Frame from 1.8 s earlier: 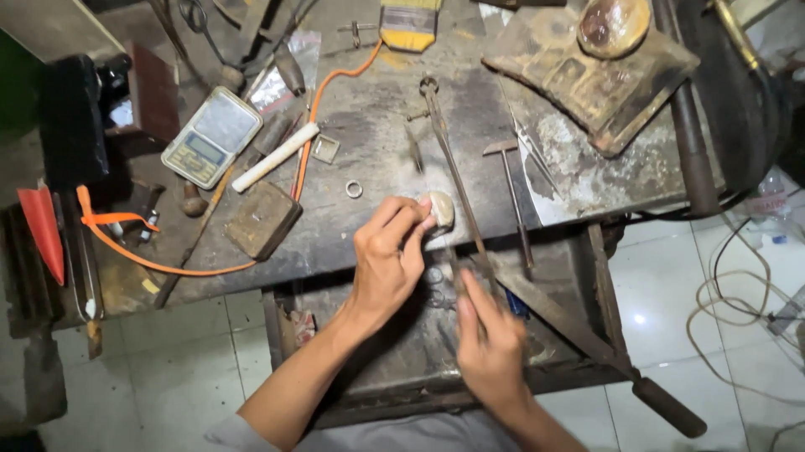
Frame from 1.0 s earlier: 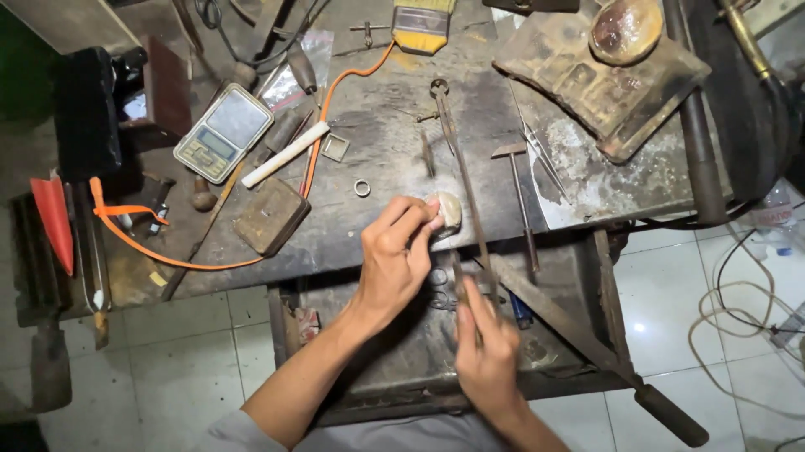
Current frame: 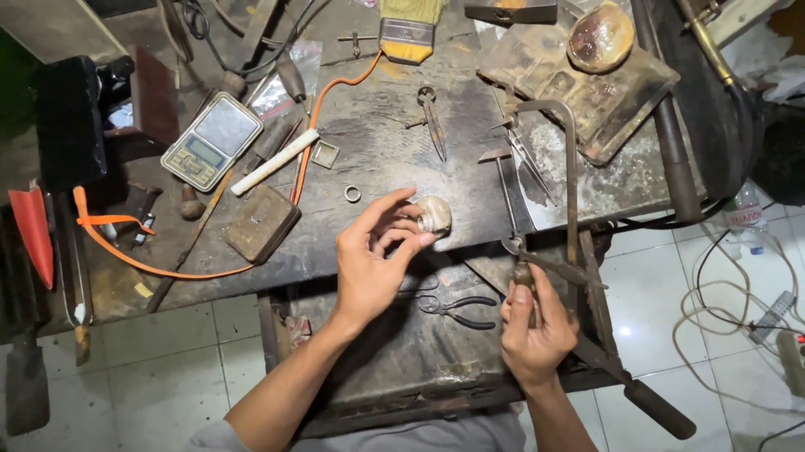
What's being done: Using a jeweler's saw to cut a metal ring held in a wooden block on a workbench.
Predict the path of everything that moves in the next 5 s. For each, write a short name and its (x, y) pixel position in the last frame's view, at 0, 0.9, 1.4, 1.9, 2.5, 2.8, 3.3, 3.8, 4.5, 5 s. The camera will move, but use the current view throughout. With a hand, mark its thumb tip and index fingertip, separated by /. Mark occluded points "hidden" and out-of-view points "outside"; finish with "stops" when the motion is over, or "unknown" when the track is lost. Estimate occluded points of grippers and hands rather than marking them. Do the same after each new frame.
jeweler's saw: (572, 232) (557, 239) (548, 247) (480, 272) (436, 265) (463, 255) (494, 262) (515, 241) (473, 238) (471, 238)
white wax stick: (275, 162) (278, 159) (284, 148) (400, 268) (379, 279) (322, 191) (260, 170) stops
silver metal ring: (411, 224) (385, 241) (385, 241) (385, 241) (385, 241) (385, 241) (385, 241) hidden hidden (425, 219)
left hand: (430, 237)/(412, 192) (280, 173)/(275, 151) (274, 145)/(274, 150) (390, 278)/(405, 253) (388, 254)/(404, 241) (327, 197)/(325, 172) (365, 219)/(351, 205) (428, 229)/(425, 215) stops
right hand: (518, 290)/(530, 269) (504, 297)/(520, 280) (500, 298)/(522, 281) (476, 317)/(489, 298) (459, 316)/(465, 297) (472, 310)/(486, 298) (480, 307)/(497, 288) (486, 307)/(514, 272) (462, 309)/(463, 285) (459, 311)/(461, 286)

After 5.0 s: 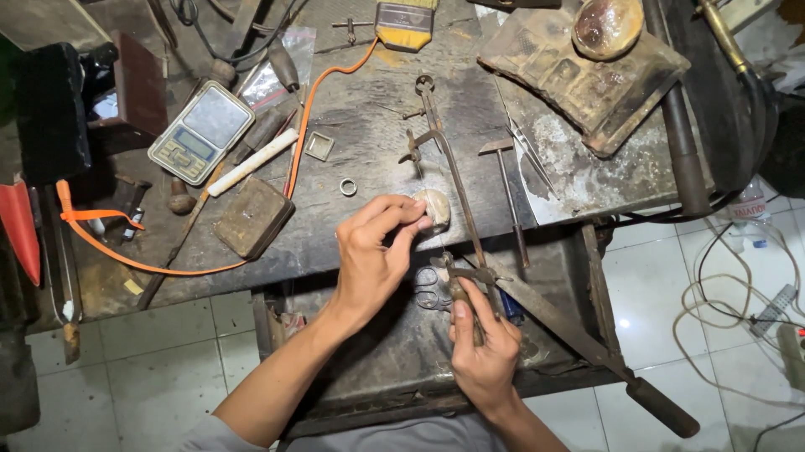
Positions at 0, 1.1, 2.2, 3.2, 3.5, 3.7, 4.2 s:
jeweler's saw: (472, 232) (477, 240) (476, 233) (477, 228) (479, 231) (481, 240) (493, 224)
left hand: (426, 217)/(426, 211) (424, 215)/(419, 222) stops
right hand: (459, 307)/(461, 281) (468, 324)/(467, 293) (464, 304)/(462, 274) (463, 294)/(460, 264) (464, 298)/(461, 269) (474, 329)/(475, 296) (474, 301)/(477, 272)

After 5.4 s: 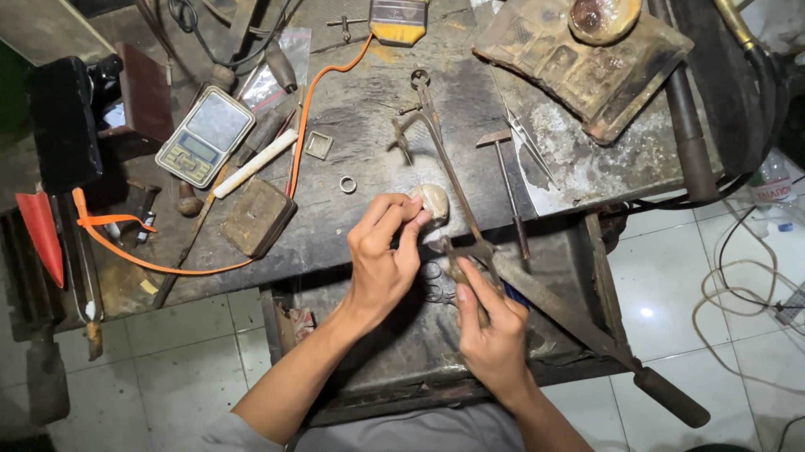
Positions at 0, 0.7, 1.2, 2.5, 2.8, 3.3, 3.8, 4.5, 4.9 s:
jeweler's saw: (468, 216) (462, 202) (478, 239) (473, 228) (470, 221) (478, 228) (468, 220) (470, 221) (479, 235)
right hand: (461, 292)/(463, 261) (459, 282)/(458, 251) (482, 326)/(482, 294) (474, 310)/(471, 279) (463, 296)/(462, 265) (476, 308)/(472, 277) (459, 290)/(459, 258) (464, 301)/(464, 269) (481, 323)/(480, 293)

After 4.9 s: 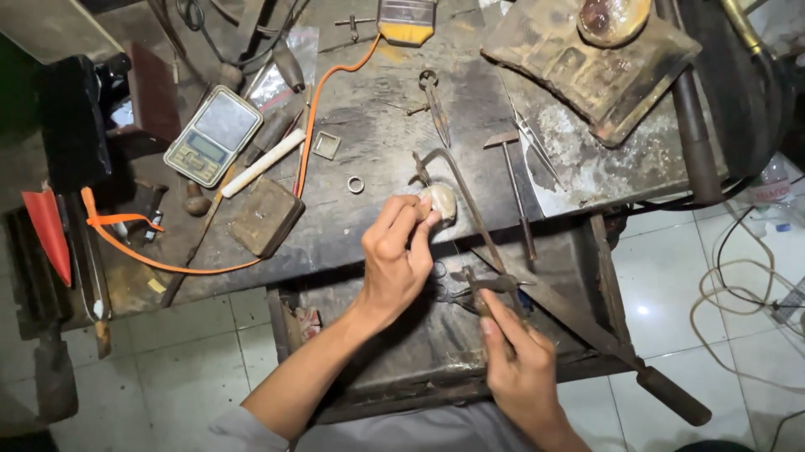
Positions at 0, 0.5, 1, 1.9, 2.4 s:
jeweler's saw: (485, 236) (469, 205) (485, 235) (480, 236) (473, 205)
right hand: (487, 323)/(486, 293) (466, 282)/(466, 252) (488, 321)/(485, 290) (478, 313)/(477, 285) (470, 282)/(469, 252)

